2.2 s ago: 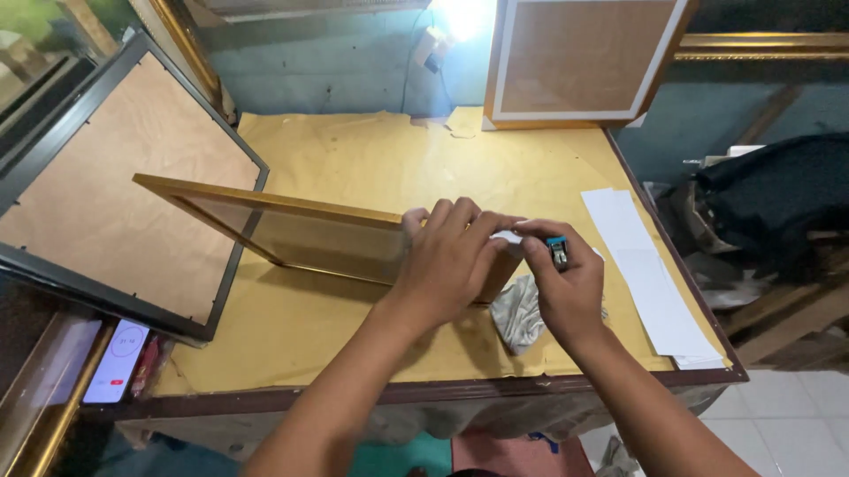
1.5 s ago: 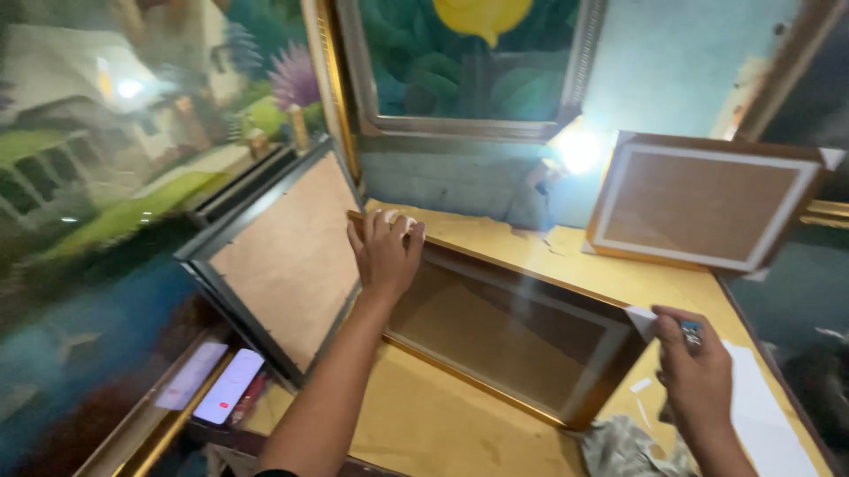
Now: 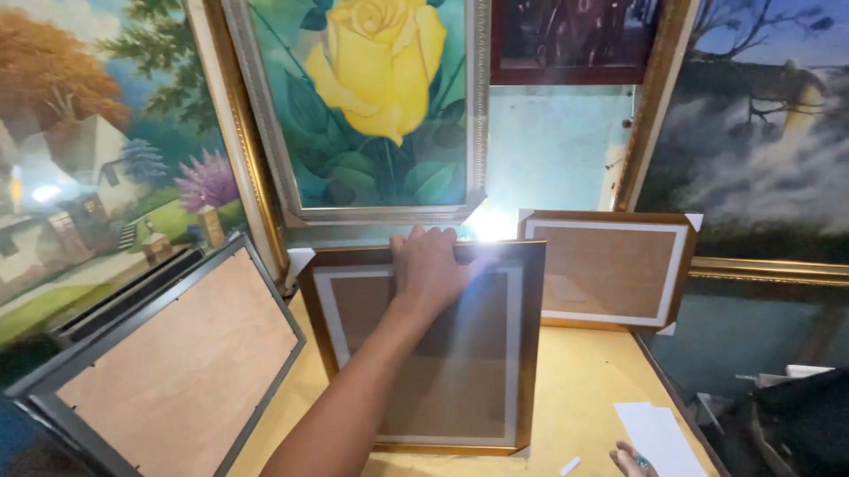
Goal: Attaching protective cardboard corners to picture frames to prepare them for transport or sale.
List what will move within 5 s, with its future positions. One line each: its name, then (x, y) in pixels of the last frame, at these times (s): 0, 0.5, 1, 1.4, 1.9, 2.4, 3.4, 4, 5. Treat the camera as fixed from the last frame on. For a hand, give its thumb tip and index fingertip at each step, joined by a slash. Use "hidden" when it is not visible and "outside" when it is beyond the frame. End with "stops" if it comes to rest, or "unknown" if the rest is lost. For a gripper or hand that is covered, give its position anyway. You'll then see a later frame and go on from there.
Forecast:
gold picture frame: (431, 351) (459, 346) (465, 332) (456, 308) (458, 319) (460, 314) (471, 337) (456, 342) (455, 339)
blue and metal stapler: (642, 464) (658, 476) outside outside (654, 475) (676, 453) (625, 340) stops
white cardboard corner piece: outside outside outside outside outside (634, 439) (577, 302) (564, 308) (571, 313)
left hand: (490, 258)/(456, 252) (499, 275)/(481, 260) (524, 274)/(483, 262) (514, 249)/(486, 258) (506, 246)/(481, 267) (482, 248)/(491, 269) (568, 237)/(566, 281) (584, 321)/(568, 285) (551, 246)/(560, 275)

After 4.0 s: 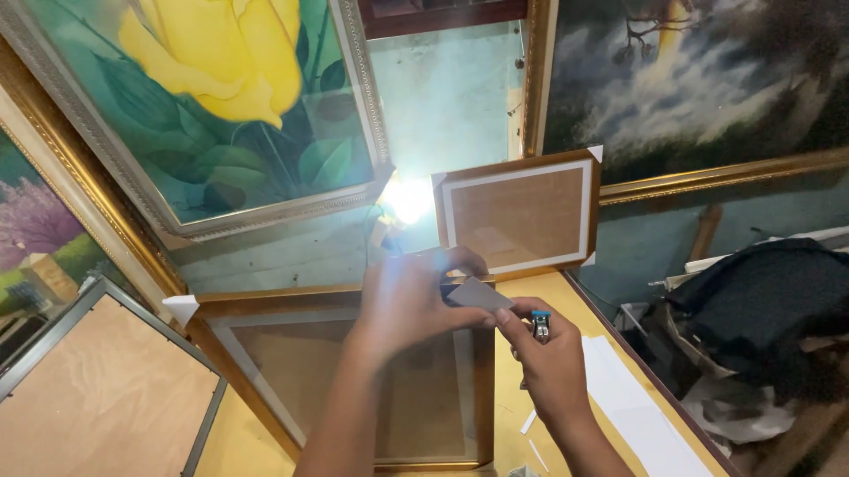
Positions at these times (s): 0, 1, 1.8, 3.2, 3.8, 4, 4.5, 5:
gold picture frame: (358, 382) (353, 381) (352, 384) (362, 374) (389, 353) (381, 377) outside outside
blue and metal stapler: (541, 327) (543, 328) (545, 313) (533, 336) (538, 302) (539, 325) (595, 447) outside
white cardboard corner piece: (478, 295) (483, 303) (484, 295) (482, 277) (490, 259) (492, 287) outside hidden
left hand: (495, 317)/(473, 278) (442, 243)/(461, 269) (490, 305)/(461, 286) (489, 283)/(460, 284) (479, 269)/(481, 272) (479, 287)/(475, 290) outside/(511, 460) outside
right hand: (500, 312)/(500, 315) (498, 315)/(505, 314) (487, 314)/(517, 276) (495, 314)/(518, 275) (492, 291)/(521, 285) (498, 304)/(516, 296) (575, 400)/(574, 422) outside

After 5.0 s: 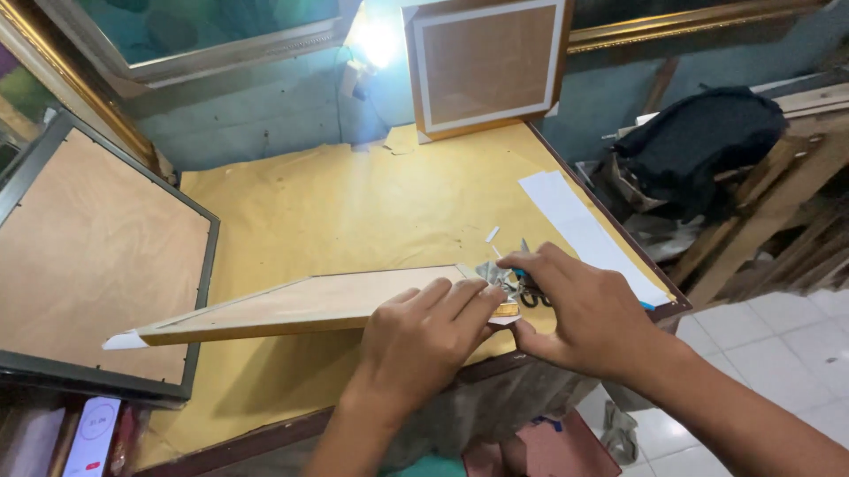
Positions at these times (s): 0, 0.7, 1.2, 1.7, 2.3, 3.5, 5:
gold picture frame: (332, 302) (315, 357) (321, 353) (293, 269) (371, 158) (355, 164) (286, 194)
blue and metal stapler: (525, 282) (509, 358) (506, 347) (530, 263) (503, 69) (479, 85) (466, 154)
white cardboard corner piece: (504, 319) (493, 396) (493, 389) (470, 266) (459, 94) (445, 80) (448, 182)
left hand: (494, 302)/(494, 293) (478, 378)/(484, 372) (487, 380)/(484, 368) (462, 266)/(461, 242) (453, 91)/(436, 87) (448, 73)/(449, 76) (422, 184)/(430, 159)
right hand: (520, 325)/(504, 263) (492, 388)/(489, 339) (507, 380)/(486, 332) (490, 262)/(484, 237) (476, 82)/(463, 81) (447, 83)/(445, 50) (446, 198)/(437, 143)

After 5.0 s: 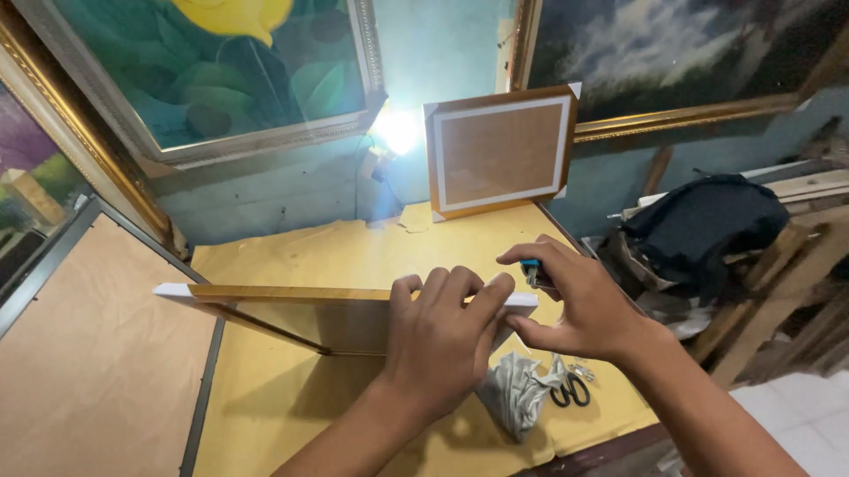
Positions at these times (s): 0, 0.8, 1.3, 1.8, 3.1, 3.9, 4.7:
gold picture frame: (352, 318) (354, 476) outside outside (386, 244) (378, 232) (380, 256)
blue and metal stapler: (535, 274) outside outside outside (557, 346) hidden hidden
white cardboard corner piece: (520, 305) outside outside outside (490, 155) (478, 142) (385, 83)
left hand: (495, 308)/(506, 285) outside outside outside (501, 170)/(473, 154) (487, 147)/(456, 147) (343, 150)/(341, 162)
right hand: (512, 317)/(503, 262) outside/(492, 469) outside outside (554, 354)/(552, 340) (504, 231)/(487, 229) (457, 186)/(458, 186)

